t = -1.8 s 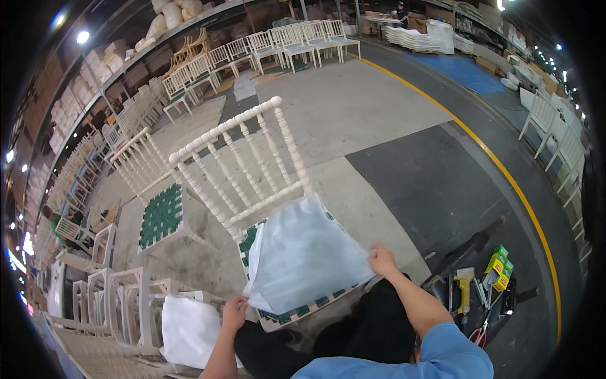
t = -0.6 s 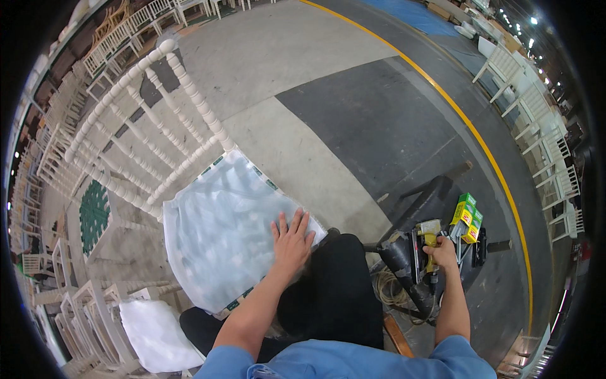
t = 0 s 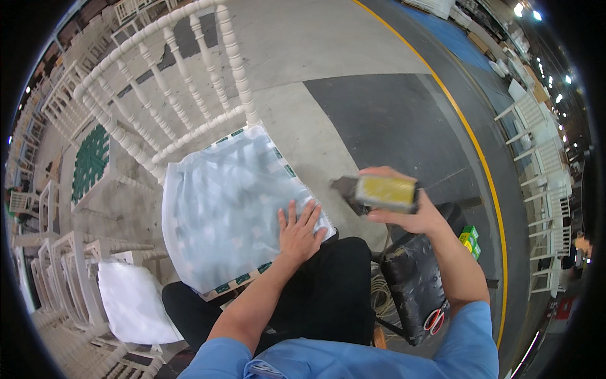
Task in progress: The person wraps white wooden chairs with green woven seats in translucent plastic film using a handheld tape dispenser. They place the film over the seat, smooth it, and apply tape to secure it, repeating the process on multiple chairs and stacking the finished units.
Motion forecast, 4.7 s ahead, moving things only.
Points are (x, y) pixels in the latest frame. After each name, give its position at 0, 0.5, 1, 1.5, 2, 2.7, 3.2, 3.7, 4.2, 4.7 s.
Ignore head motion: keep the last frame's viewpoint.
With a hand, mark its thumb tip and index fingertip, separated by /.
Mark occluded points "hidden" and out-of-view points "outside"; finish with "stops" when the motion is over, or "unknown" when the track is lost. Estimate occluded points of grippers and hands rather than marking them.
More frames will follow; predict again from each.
yellow pneumatic staple gun: (381, 194) (351, 230) (353, 215) (334, 195) (323, 179) (299, 149) (290, 132) (284, 130) (278, 120) (309, 124)
right hand: (371, 218)/(364, 176) (362, 234)/(338, 223) (368, 219)/(338, 207) (347, 202)/(320, 191) (339, 186)/(312, 176) (312, 162)/(290, 148) (304, 148)/(282, 133) (294, 144)/(282, 133) (278, 133)/(279, 125) (310, 136)/(310, 122)

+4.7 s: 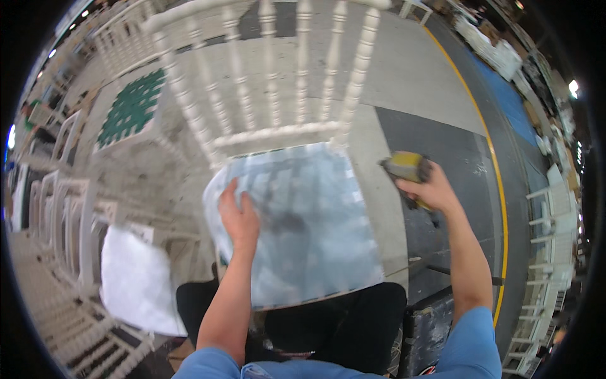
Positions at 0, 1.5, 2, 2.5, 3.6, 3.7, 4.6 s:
white wooden spindle-back chair with green woven seat: (282, 156) (277, 141) stops
translucent white seat cover sheet: (295, 226) (301, 206) (304, 206) (299, 204) stops
yellow pneumatic staple gun: (409, 175) (477, 330) (456, 265) (417, 233) (370, 268) (359, 272) (305, 302)
left hand: (246, 193)/(235, 178) (276, 266)/(275, 257) (271, 283)/(271, 284) (270, 286)/(269, 290) (273, 289)/(275, 287) (272, 289)/(275, 288) (276, 285)/(278, 283)
right hand: (399, 184)/(401, 167) (458, 320)/(484, 276) (439, 248)/(448, 219) (397, 224)/(401, 227) (351, 257)/(357, 258) (342, 263)/(348, 263) (293, 293)/(302, 290)

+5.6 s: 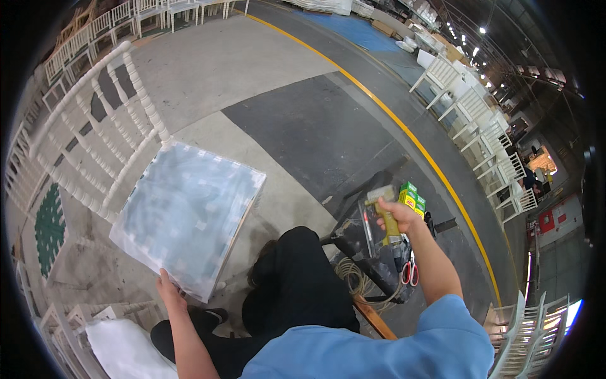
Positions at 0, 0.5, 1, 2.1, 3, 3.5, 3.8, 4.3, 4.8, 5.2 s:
white wooden spindle-back chair with green woven seat: (147, 185) (141, 184) (135, 206) stops
translucent white seat cover sheet: (187, 216) (183, 216) (192, 230) (193, 234) (195, 228) (191, 223) (190, 228) (194, 228) (199, 227) (192, 230)
yellow pneumatic staple gun: (383, 210) (383, 201) (386, 223) (378, 229) stops
left hand: (161, 266)/(169, 267) (147, 259)/(161, 256) (173, 279)/(184, 273) (132, 257)/(135, 258) (131, 255)/(131, 255) (127, 255)/(108, 241) (136, 267)/(128, 253) (138, 259)/(138, 266) (147, 257)/(150, 264) (150, 271)/(156, 277)
right hand: (378, 196)/(373, 205) (375, 192)/(374, 196) (376, 220)/(383, 223) (244, 288)/(248, 293) (240, 292)/(243, 293) (238, 277)/(246, 277) (237, 293)/(245, 288) (239, 298)/(246, 292) (242, 299)/(249, 292) (237, 303)/(245, 297)

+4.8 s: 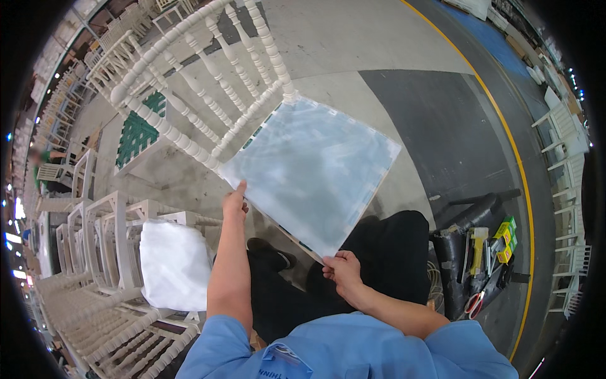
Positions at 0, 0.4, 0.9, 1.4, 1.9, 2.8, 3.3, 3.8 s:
yellow pneumatic staple gun: (476, 248) (476, 248) (476, 248) (476, 248) (476, 248) (476, 248) (478, 239) (345, 270)
left hand: (243, 182)/(244, 189) (242, 196)/(245, 204) (316, 253)/(315, 259) (319, 255)/(316, 262) (317, 256)/(317, 261) (318, 260)/(314, 263) (318, 259)/(312, 262) (325, 256)/(319, 248)
right hand: (324, 257)/(333, 254) (318, 259)/(327, 256) (320, 261)/(326, 259) (322, 255)/(326, 264) (322, 257)/(324, 264) (478, 246)/(486, 244) (470, 242)/(477, 229) (382, 244)/(342, 245)

